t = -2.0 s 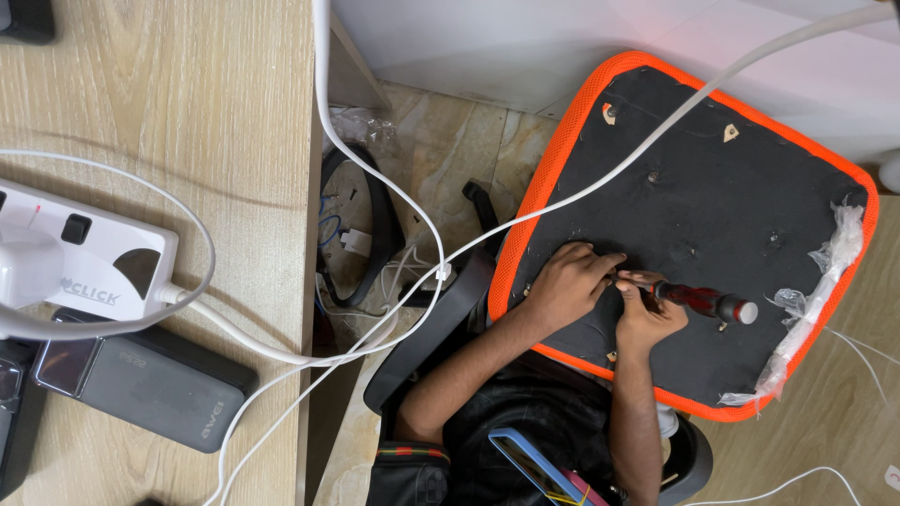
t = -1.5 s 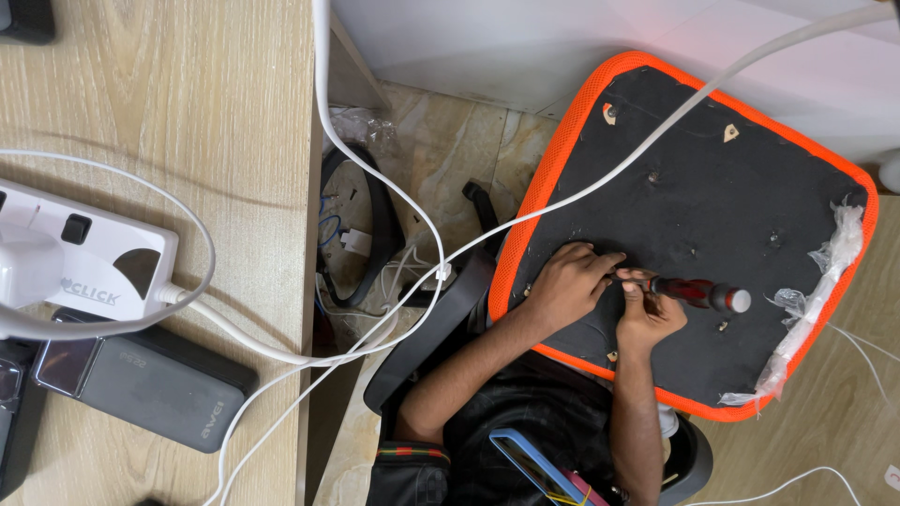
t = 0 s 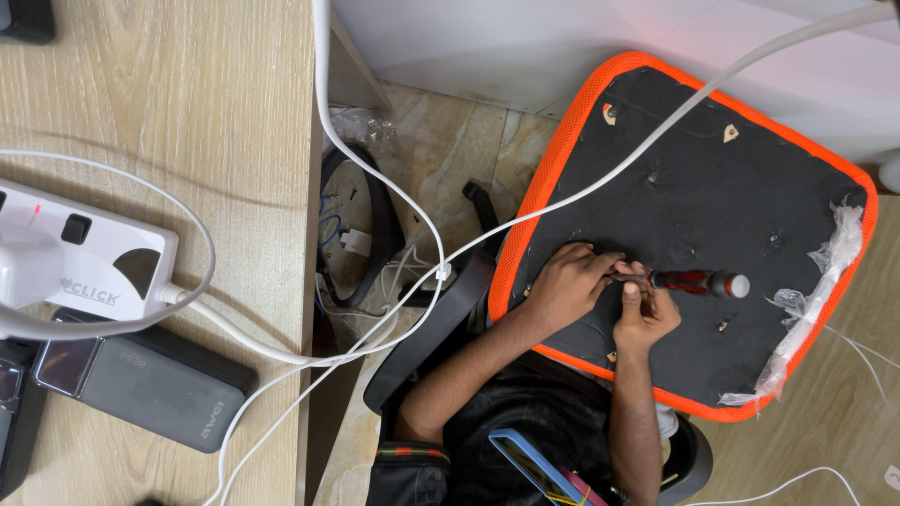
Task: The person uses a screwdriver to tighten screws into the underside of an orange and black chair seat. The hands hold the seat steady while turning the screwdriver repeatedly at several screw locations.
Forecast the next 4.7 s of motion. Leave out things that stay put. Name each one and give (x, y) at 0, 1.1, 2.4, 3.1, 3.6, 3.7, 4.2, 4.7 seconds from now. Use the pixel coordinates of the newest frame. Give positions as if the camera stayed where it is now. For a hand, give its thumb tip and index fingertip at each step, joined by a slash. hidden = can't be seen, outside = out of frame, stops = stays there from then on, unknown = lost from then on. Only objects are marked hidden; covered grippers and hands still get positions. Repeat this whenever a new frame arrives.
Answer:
red and black screwdriver: (683, 281) (685, 296) (680, 305) (690, 308) (682, 314) (683, 313) (677, 304) (679, 306)
left hand: (608, 275)/(619, 254) (607, 277)/(622, 256) (616, 285)/(622, 261) (615, 285)/(617, 275) stops
right hand: (628, 278)/(635, 264) (622, 280)/(632, 275) (640, 300)/(689, 289) (660, 301)/(711, 290) (652, 321)/(686, 298) (653, 317)/(683, 297) (666, 312)/(681, 272) (612, 284)/(627, 280)

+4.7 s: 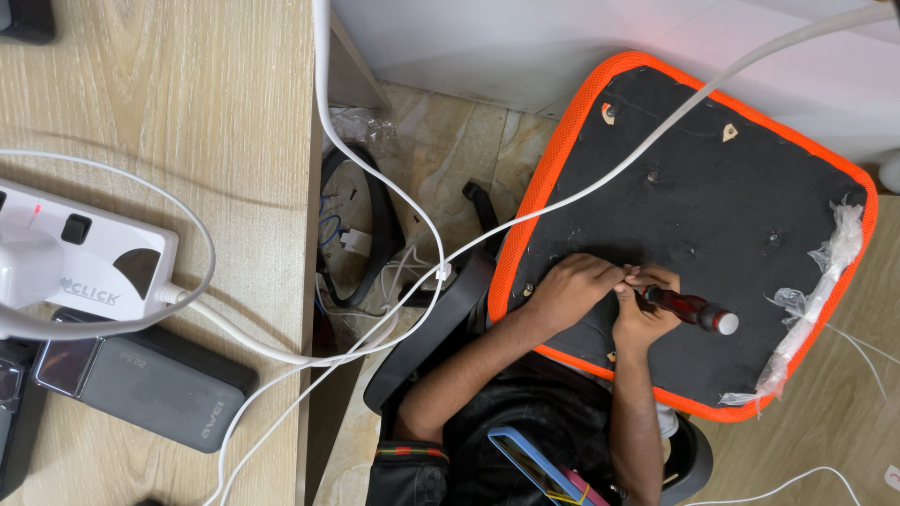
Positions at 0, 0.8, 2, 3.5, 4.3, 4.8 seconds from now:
red and black screwdriver: (679, 305) (656, 306) (689, 286) (675, 285) (689, 286) (704, 280)
left hand: (616, 281)/(619, 271) (604, 276)/(627, 242) stops
right hand: (612, 284)/(628, 280) (606, 279)/(621, 278) (613, 273)/(631, 270) (623, 275)/(629, 269) (616, 280)/(628, 274) (632, 275)/(644, 271)

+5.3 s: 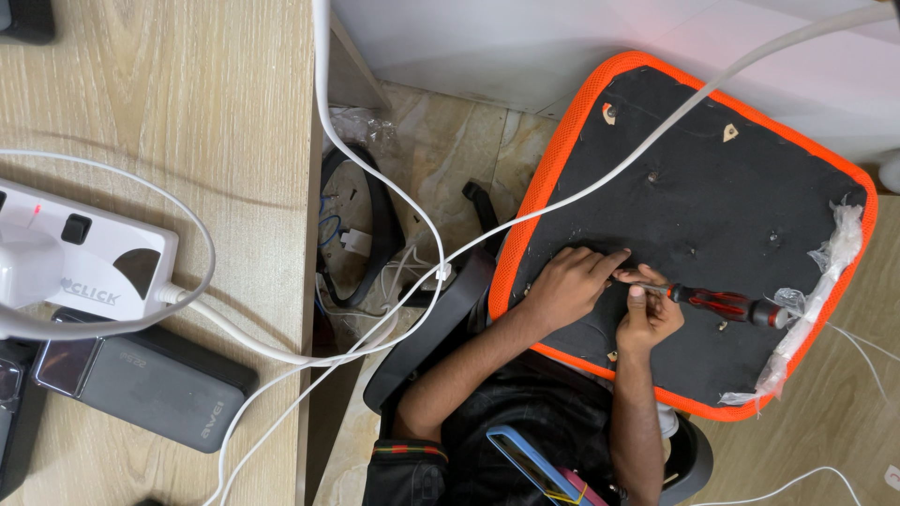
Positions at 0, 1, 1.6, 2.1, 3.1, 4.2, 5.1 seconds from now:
red and black screwdriver: (706, 299) (708, 298) (692, 296) (696, 291) (708, 280) (702, 294) (690, 290)
right hand: (634, 281)/(640, 267) (632, 273)/(641, 272) (617, 276)/(635, 274) (615, 276)/(630, 268) (631, 273)/(637, 268) (633, 282)/(649, 257) (627, 281)/(629, 271)

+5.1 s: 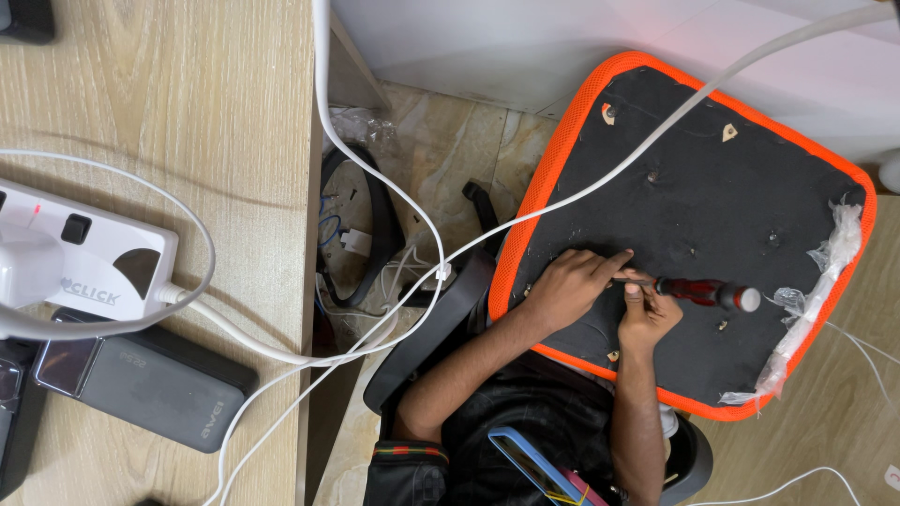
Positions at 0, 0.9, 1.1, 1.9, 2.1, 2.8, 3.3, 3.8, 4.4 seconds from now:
red and black screwdriver: (690, 290) (707, 294) (696, 311) (692, 296) (688, 285) (713, 282) (713, 300) (724, 296) (851, 327)
left hand: (606, 279)/(627, 250) (607, 278)/(627, 250) (609, 280)/(629, 253) (608, 279)/(631, 253) (605, 280)/(631, 252) (603, 279)/(630, 256) (608, 283)/(633, 259) (612, 282)/(637, 261) (648, 295)/(660, 281)
right hand: (627, 280)/(630, 271) (626, 281)/(632, 275) (625, 282)/(633, 279) (628, 279)/(634, 272) (611, 287)/(630, 272) (636, 278)/(638, 271) (637, 280)/(640, 279) (644, 278)/(650, 278) (782, 286)/(792, 293)

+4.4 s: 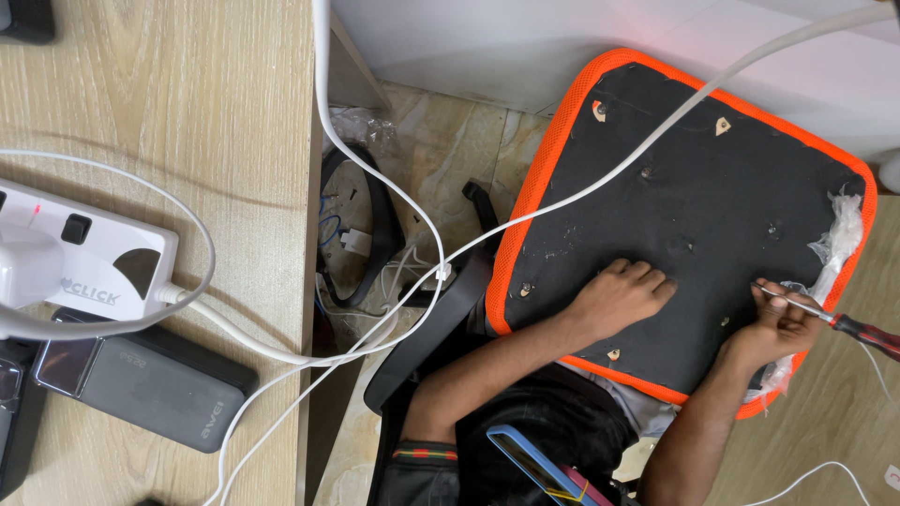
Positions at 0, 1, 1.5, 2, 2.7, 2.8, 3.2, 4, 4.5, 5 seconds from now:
red and black screwdriver: (852, 327) (845, 366) (836, 383) (824, 365) (831, 352) (831, 353) (826, 335) (818, 312) (817, 312) (814, 321)
orange and black chair seat: (682, 232) (686, 242) (688, 245) (680, 237) (671, 229) (667, 226) (651, 221) (636, 215) stops
left hand: (649, 294)/(661, 281) (675, 323)/(670, 316) (675, 318)/(672, 316) (712, 338)/(715, 330) (721, 322)/(764, 298) (719, 322)/(763, 297) (717, 304)/(748, 267) (706, 286)/(728, 255) (706, 290)/(729, 264) (699, 292)/(725, 263)
right hand: (783, 287)/(794, 294) (793, 321)/(803, 326) (776, 338)/(779, 350) (748, 334)/(753, 341) (756, 319)/(767, 328) (758, 318)/(768, 328) (752, 313)/(764, 313) (737, 289)/(748, 295) stops

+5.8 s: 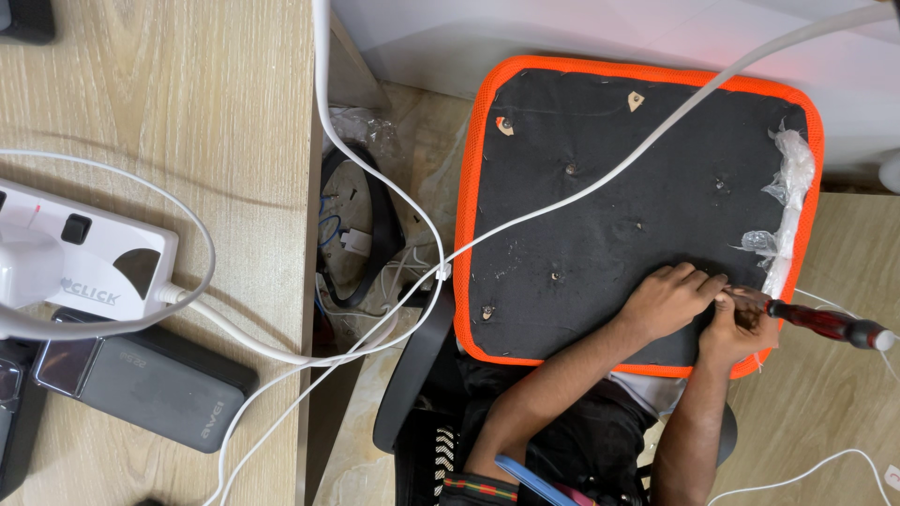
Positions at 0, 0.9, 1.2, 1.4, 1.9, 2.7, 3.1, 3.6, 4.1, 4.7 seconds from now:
red and black screwdriver: (807, 318) (815, 307) (812, 318) (813, 303) (777, 275) (790, 303) (818, 333) (820, 307) (820, 319) (822, 317)
left hand: (704, 293)/(718, 275) (700, 284)/(725, 243) (697, 284)/(727, 243) (699, 285)/(727, 243) (704, 286)/(734, 247) (720, 296)/(742, 263) (707, 295)/(734, 258) stops
right hand: (723, 287)/(739, 288) (732, 286)/(741, 285) (728, 284)/(739, 293) (718, 282)/(745, 289) (727, 284)/(748, 270) (730, 295)/(742, 280) (741, 299)/(744, 299) (738, 295)/(755, 290) (733, 286)/(755, 297) (744, 291)/(757, 298)

